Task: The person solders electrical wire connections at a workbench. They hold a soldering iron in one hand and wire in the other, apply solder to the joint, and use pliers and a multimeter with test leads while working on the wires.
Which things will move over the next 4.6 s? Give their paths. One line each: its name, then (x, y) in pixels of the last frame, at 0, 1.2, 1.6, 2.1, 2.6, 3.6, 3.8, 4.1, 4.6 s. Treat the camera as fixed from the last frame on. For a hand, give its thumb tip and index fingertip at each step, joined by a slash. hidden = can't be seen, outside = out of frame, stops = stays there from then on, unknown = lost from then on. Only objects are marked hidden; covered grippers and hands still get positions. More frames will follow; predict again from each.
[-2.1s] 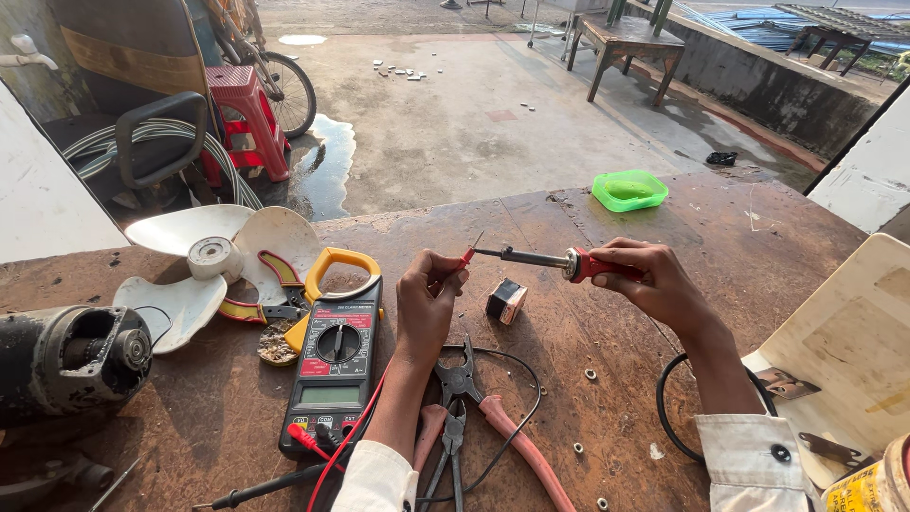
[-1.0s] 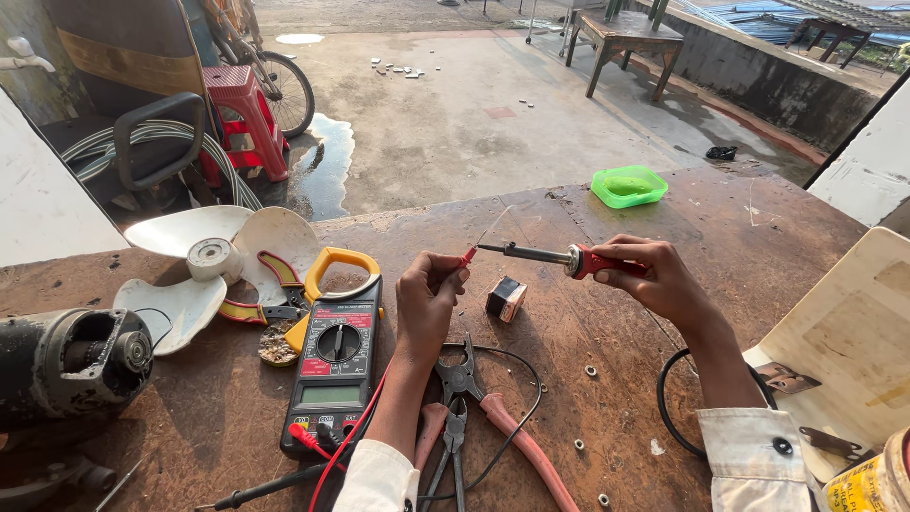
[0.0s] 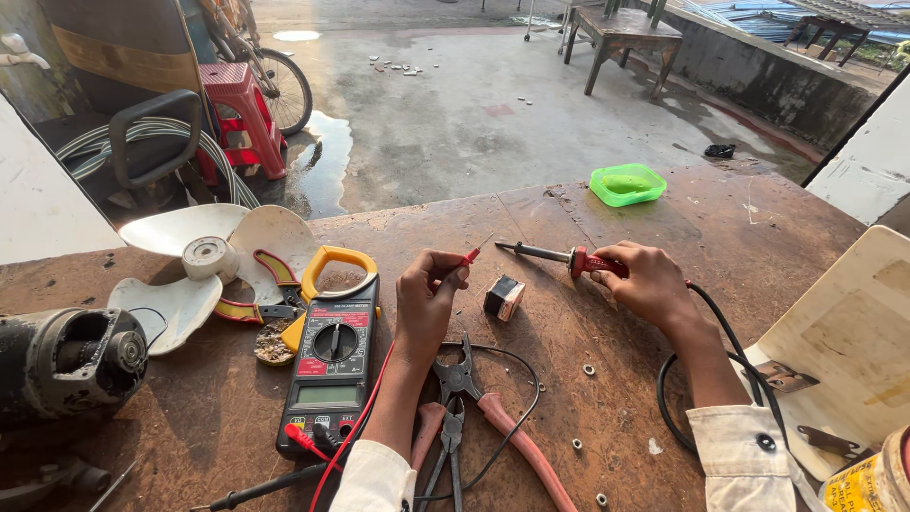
red-handled soldering iron: (577, 262) (580, 257) (580, 255) (580, 256) (575, 256) (563, 252) (564, 250) (570, 246) (570, 246)
red multimeter test probe: (468, 259) (467, 259) (469, 260) (468, 261) (448, 260) (453, 269) stops
left hand: (464, 269)/(462, 261) (462, 268)/(465, 262) (464, 268)/(465, 261) (464, 270)/(461, 261) (450, 272)/(443, 268) (465, 273)/(450, 266) (466, 273)/(451, 267) stops
right hand: (597, 276)/(594, 253) (608, 289)/(626, 274) (611, 281)/(621, 270) (605, 280)/(619, 268) (608, 269)/(612, 265) (591, 268)/(601, 262) (591, 266)/(602, 260) (608, 278)/(613, 249) (507, 336)/(512, 283)

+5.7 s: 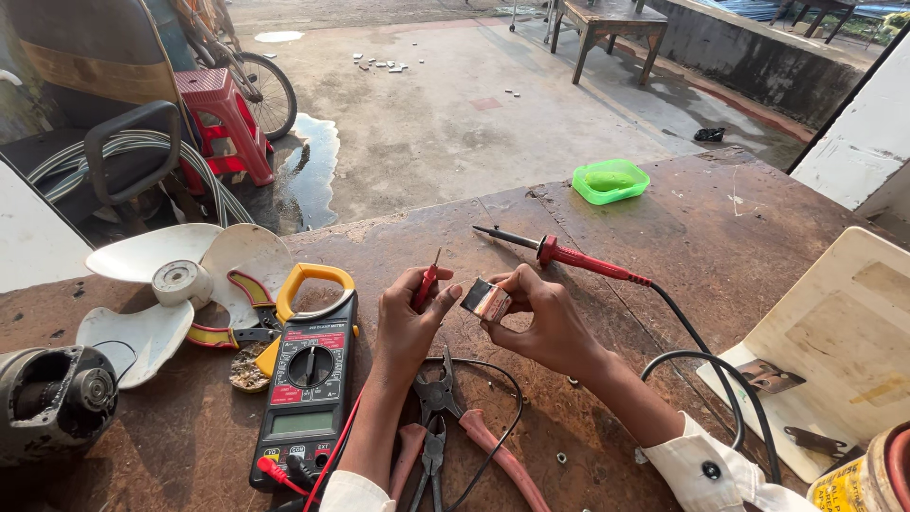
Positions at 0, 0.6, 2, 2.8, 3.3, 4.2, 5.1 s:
red multimeter test probe: (427, 283) (424, 281) (444, 267) (521, 236) (451, 265) (441, 283) (439, 280)
small black and copper box: (486, 300) (480, 325) (508, 354) stops
left hand: (458, 290)/(447, 278) (451, 282)/(442, 285) (441, 275)/(450, 270) (518, 247)/(519, 227) (448, 281)/(458, 264) (442, 282)/(443, 271) (441, 279)/(442, 270)
right hand: (486, 325)/(500, 294) (494, 346)/(498, 315) (493, 310)/(493, 314) (500, 301)/(517, 267) (517, 277)/(524, 263) (482, 316)/(482, 311) (483, 312)/(484, 311)

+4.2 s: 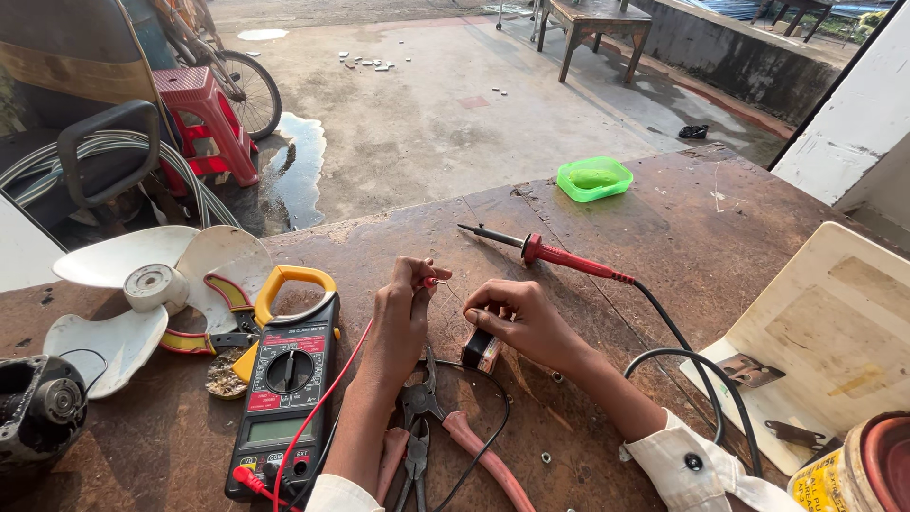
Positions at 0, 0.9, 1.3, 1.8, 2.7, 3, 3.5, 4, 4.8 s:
red-handled soldering iron: (533, 249) (533, 249) (533, 249) (533, 249) (533, 249) (533, 249) (533, 249) (534, 249) (542, 224)
left hand: (428, 283)/(429, 271) (426, 279)/(428, 270) (427, 283)/(430, 275) (411, 283)/(411, 276) (421, 303)/(425, 294) (424, 303)/(427, 297) (429, 298)/(429, 296) (431, 295)/(421, 293) (422, 295)/(421, 283)
right hand: (469, 316)/(469, 311) (470, 311)/(471, 311) (461, 321)/(455, 304) (474, 306)/(482, 319) (473, 308)/(483, 322) (471, 307)/(479, 320) (556, 249)/(579, 229) (571, 267)/(581, 262) (586, 239)/(588, 219)

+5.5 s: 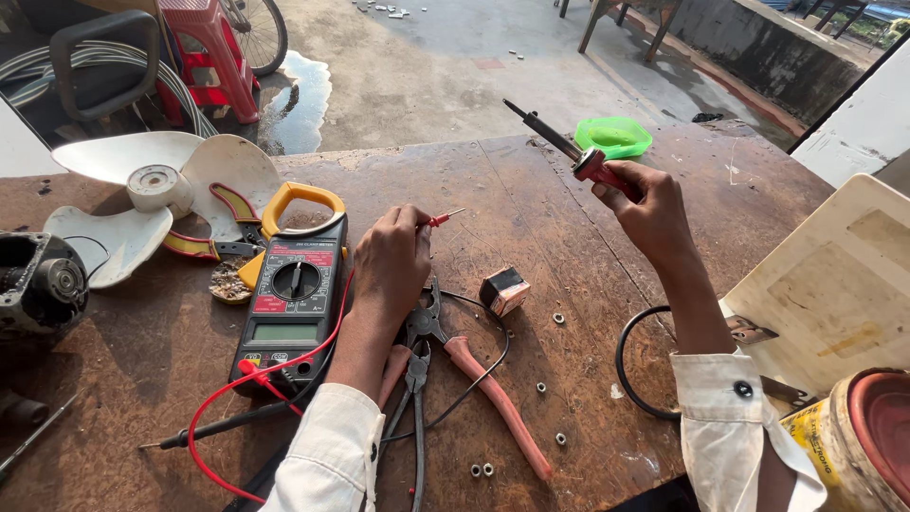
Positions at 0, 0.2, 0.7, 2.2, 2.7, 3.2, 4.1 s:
red-handled soldering iron: (589, 165) (579, 192) (583, 227) (570, 237) stops
red multimeter test probe: (435, 220) (440, 226) (447, 227) (451, 230) stops
left hand: (426, 230)/(422, 224) (432, 233)/(428, 228) (438, 233)/(436, 228) (443, 234)/(443, 227) stops
right hand: (595, 186)/(601, 164) (586, 211)/(588, 195) (593, 249)/(594, 221) (584, 256)/(583, 230) stops

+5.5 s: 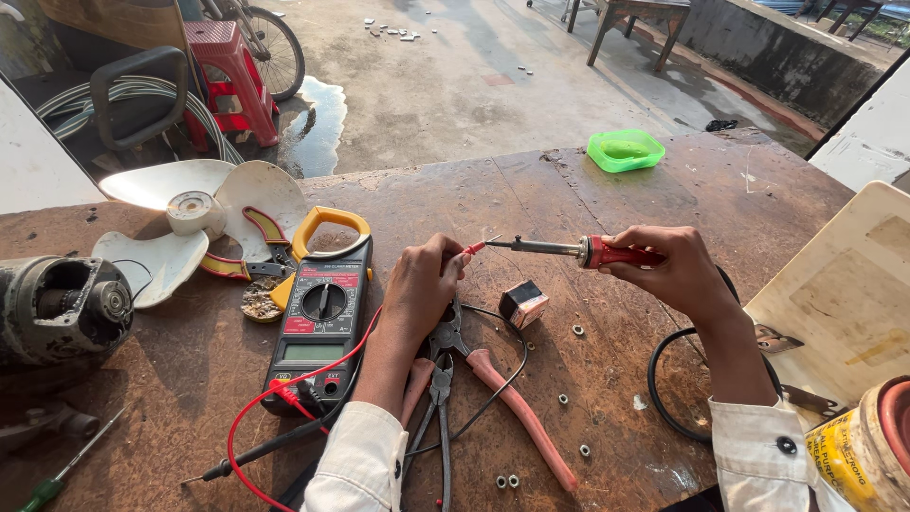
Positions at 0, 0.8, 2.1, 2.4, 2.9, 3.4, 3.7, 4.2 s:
left hand: (462, 254)/(458, 252) (464, 255)/(461, 254) (462, 254)/(460, 264) (463, 256)/(459, 269) stops

